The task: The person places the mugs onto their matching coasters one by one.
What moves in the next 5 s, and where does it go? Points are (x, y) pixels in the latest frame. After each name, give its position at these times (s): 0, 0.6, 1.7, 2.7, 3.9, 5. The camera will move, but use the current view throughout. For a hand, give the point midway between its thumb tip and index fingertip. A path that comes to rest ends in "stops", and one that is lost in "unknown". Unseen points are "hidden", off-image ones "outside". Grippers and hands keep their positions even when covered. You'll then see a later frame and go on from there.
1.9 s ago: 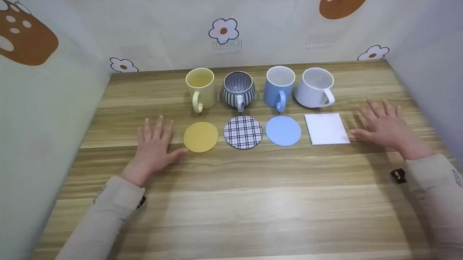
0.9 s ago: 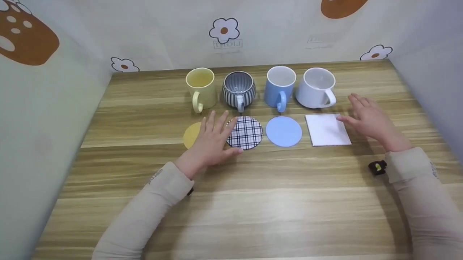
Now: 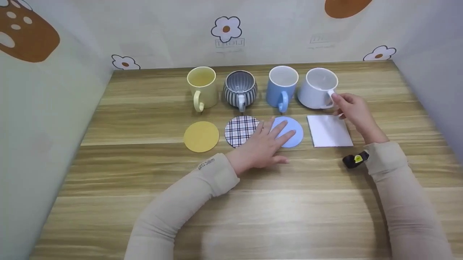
large white mug: (318, 89) (318, 89) (318, 88) (318, 88) (320, 88) (328, 89)
right hand: (330, 99) (325, 98) (326, 99) (327, 100) (330, 98) (342, 100)

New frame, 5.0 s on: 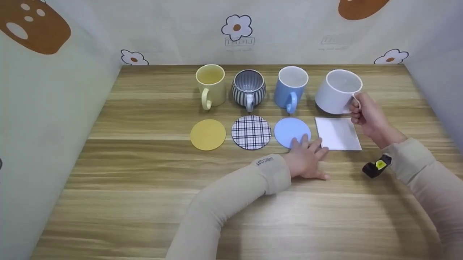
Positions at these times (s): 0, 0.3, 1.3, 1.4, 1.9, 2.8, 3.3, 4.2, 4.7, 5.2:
large white mug: (339, 92) (343, 93) (353, 106) (353, 107) (350, 112) (348, 120) (348, 123) stops
right hand: (353, 104) (359, 107) (371, 121) (371, 122) (371, 127) (371, 137) (369, 139) (368, 141) (367, 141) (362, 141)

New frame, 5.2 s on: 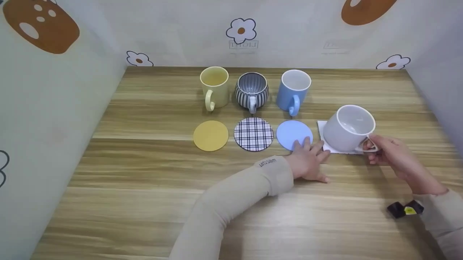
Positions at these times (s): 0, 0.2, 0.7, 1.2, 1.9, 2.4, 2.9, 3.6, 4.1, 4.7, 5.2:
right hand: (364, 145) (364, 145) (366, 144) (377, 130) (359, 107) (334, 101) (313, 99) (300, 101) (294, 104) (288, 106) (291, 106)

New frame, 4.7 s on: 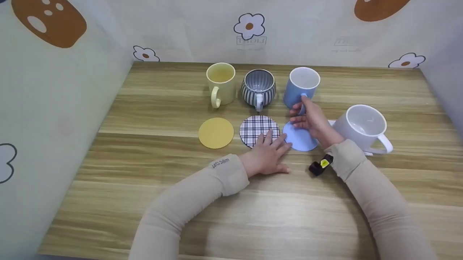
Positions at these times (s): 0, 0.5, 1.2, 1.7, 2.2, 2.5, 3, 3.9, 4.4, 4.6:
blue mug: (302, 89) (302, 88) (302, 89) (303, 90) (303, 90) (305, 92) (305, 96) (309, 105) (309, 111) (310, 114)
right hand: (295, 104) (299, 105) (304, 105) (308, 106) (310, 108) (312, 110) (315, 115) (321, 125) (323, 131) (324, 134)

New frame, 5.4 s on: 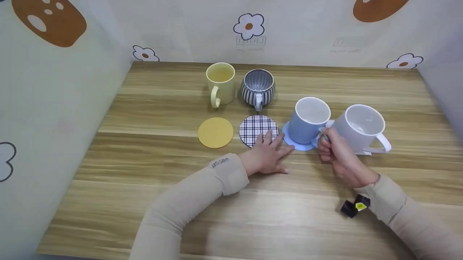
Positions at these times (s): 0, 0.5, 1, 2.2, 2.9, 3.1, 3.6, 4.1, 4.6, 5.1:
right hand: (324, 140) (323, 141) (324, 143) (325, 133) (268, 163) (262, 166) (259, 164) (261, 158) stops

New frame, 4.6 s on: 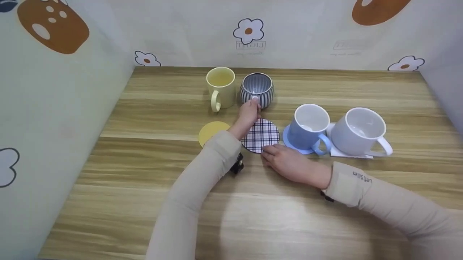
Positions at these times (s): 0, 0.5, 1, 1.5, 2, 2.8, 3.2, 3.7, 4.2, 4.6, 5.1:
gray striped round mug: (257, 90) (256, 90) (256, 94) (257, 103) (259, 112) (260, 122) stops
left hand: (256, 104) (251, 105) (245, 110) (242, 118) (243, 126) (242, 136) (243, 139) (248, 143) (254, 144) (250, 141) (209, 119)
right hand: (261, 159) (260, 162) (259, 164) (260, 166) (260, 165) (260, 165) (260, 166) (260, 170) (261, 170) (263, 172) (241, 186)

